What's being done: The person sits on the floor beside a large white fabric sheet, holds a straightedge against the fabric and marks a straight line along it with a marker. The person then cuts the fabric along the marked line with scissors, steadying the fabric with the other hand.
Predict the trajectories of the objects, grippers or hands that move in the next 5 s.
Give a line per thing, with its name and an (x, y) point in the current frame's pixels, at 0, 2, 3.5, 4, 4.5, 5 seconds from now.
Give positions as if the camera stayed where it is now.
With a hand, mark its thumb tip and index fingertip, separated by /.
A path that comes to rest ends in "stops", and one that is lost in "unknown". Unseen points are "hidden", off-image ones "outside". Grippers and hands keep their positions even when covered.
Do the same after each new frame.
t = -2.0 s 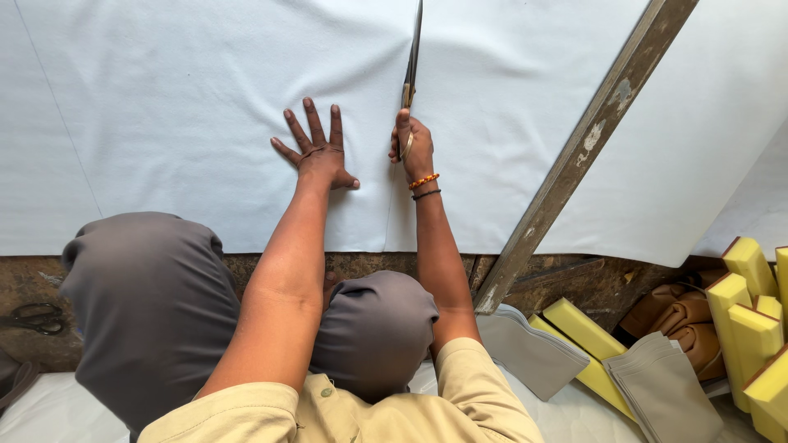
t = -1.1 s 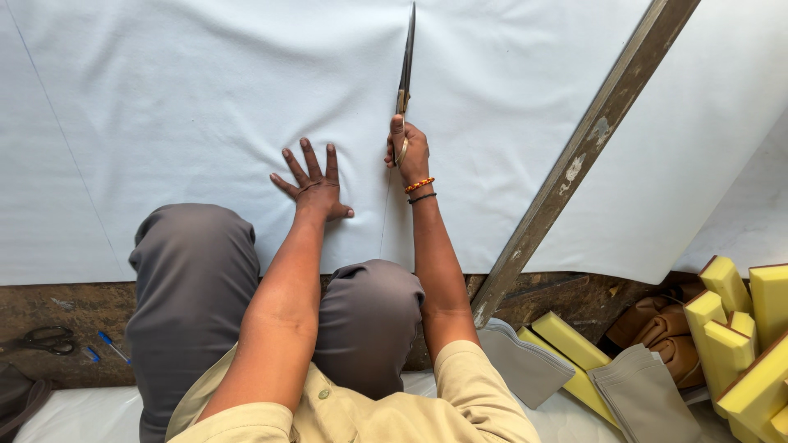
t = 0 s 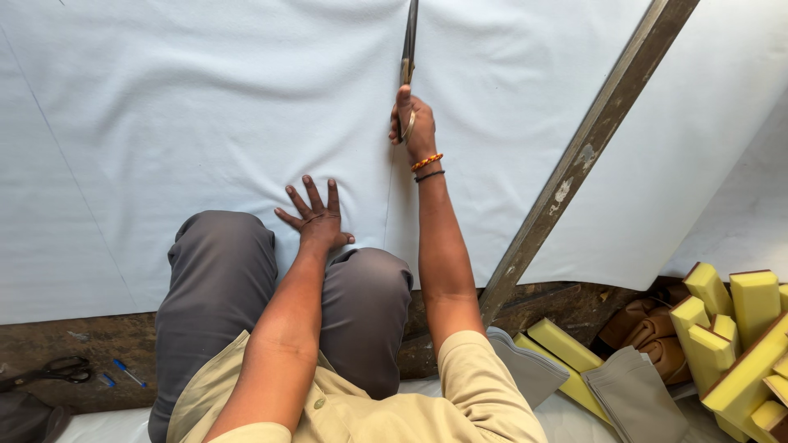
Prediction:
large brass-handled scissors: (408, 66) (408, 49) outside outside outside outside
left hand: (359, 241)/(332, 174) outside outside outside outside outside
right hand: (401, 76)/(394, 113) (399, 71)/(397, 107) outside/(408, 30) outside outside outside

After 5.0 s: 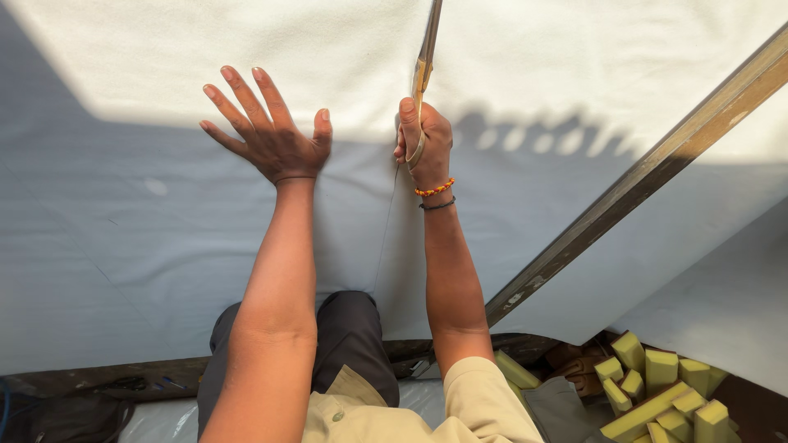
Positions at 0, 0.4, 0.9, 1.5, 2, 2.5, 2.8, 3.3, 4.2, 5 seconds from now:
large brass-handled scissors: (424, 69) (431, 38) (437, 5) outside outside outside outside outside outside outside
left hand: (318, 103)/(255, 67) (318, 104)/(254, 68) (317, 106)/(255, 70) (320, 109)/(257, 73) (320, 110)/(258, 74) (321, 111)/(260, 76) stops
right hand: (409, 101)/(406, 135) (422, 71)/(411, 109) (432, 36)/(415, 78) outside/(428, 30) outside outside outside outside outside outside

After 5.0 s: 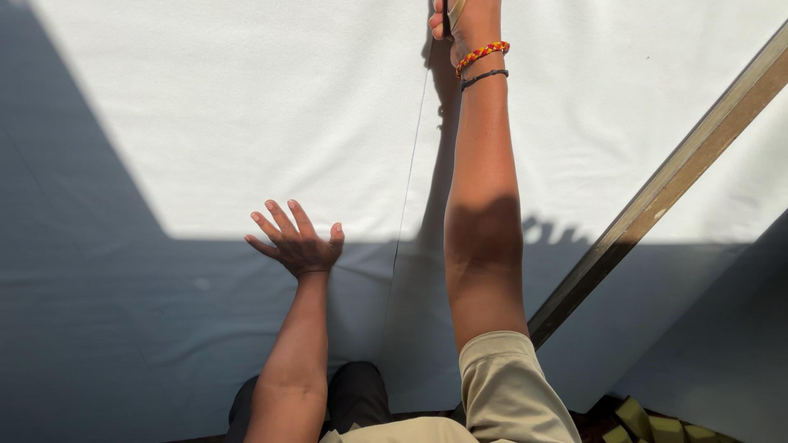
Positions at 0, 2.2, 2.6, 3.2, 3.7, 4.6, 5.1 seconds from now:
large brass-handled scissors: (453, 12) hidden hidden (476, 66) (403, 291) (405, 283) (298, 383)
left hand: (335, 220)/(289, 199) (337, 219)/(290, 200) (338, 219)/(291, 199) (341, 218)/(299, 199) (353, 209)/(318, 185) (231, 381)/(171, 361) (230, 378)/(171, 353)

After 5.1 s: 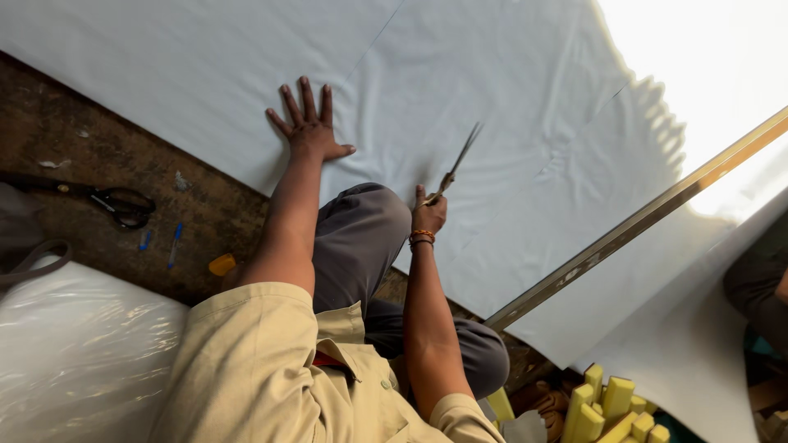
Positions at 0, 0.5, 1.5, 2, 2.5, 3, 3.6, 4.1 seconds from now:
large brass-handled scissors: (448, 178) (404, 215) (307, 236) (278, 249) (275, 249) (267, 243) (261, 220) (260, 213)
large white fabric sheet: (499, 135) (499, 135) (499, 135) (499, 135) (371, 162) (367, 160) (374, 156) (379, 147)
left hand: (356, 150)/(326, 77) (342, 120)/(330, 85) (226, 174)/(241, 138) (266, 158)/(251, 150) (258, 149)/(246, 156) (257, 149)/(254, 153) (269, 171)/(261, 172) (273, 177)/(267, 178)
right hand: (418, 172)/(431, 191) (377, 206)/(388, 224) (307, 245)/(292, 267) (282, 246)/(260, 271) (278, 246)/(261, 270) (272, 241)/(253, 268) (258, 219)/(234, 248) (243, 215)/(213, 225)

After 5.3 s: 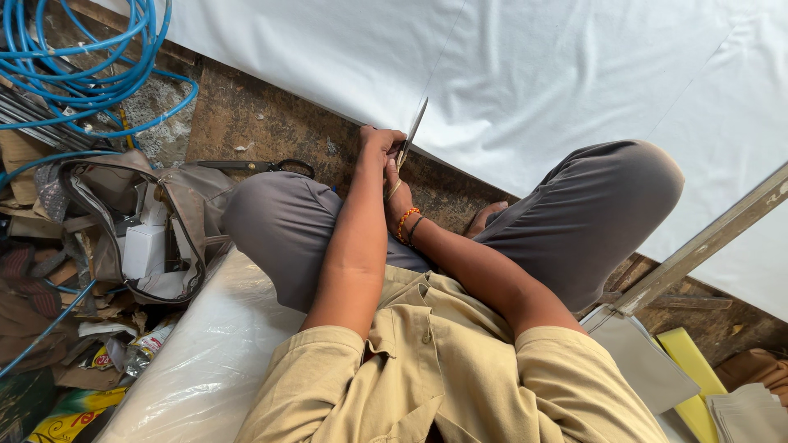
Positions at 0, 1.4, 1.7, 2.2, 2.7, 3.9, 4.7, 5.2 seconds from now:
large brass-handled scissors: (405, 148) (401, 156) (404, 151) (409, 137) (411, 135) (417, 117) (417, 116) (423, 103)
large white fabric sheet: (499, 86) (498, 81) (499, 78) (508, 73) (507, 74) (509, 69) (513, 67) (517, 64)
right hand: (390, 152)/(368, 175) (382, 159)/(369, 187) (391, 152)/(374, 179) (399, 135)/(387, 164) (401, 132)/(388, 162) (407, 109)/(389, 144) (403, 110)/(391, 141) (413, 95)/(397, 130)

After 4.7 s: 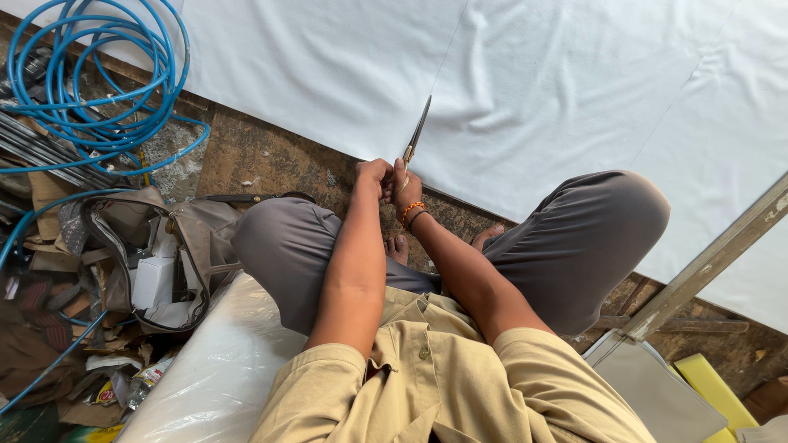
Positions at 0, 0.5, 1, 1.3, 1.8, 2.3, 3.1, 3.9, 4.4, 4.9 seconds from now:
large brass-handled scissors: (410, 148) (415, 135) (419, 129) (418, 130) (426, 111) (429, 106) (433, 91) (442, 61) (443, 60) (446, 56)
large white fabric sheet: (499, 101) (502, 98) (503, 98) (505, 100) (508, 94) (507, 95) (511, 84) stops
left hand: (397, 162)/(394, 167) (397, 162)/(395, 164) (397, 166)/(395, 165) (397, 167)/(395, 165) (397, 167)/(388, 166) (396, 167)/(388, 167) (383, 162)/(347, 157) (419, 148)/(364, 86) unknown
right hand: (396, 142)/(387, 171) (405, 129)/(392, 161) (406, 121)/(396, 153) (402, 121)/(396, 155) (416, 99)/(404, 132) (415, 97)/(406, 130) (419, 82)/(411, 116) (435, 50)/(419, 87) (431, 51)/(423, 86) (436, 48)/(426, 84)

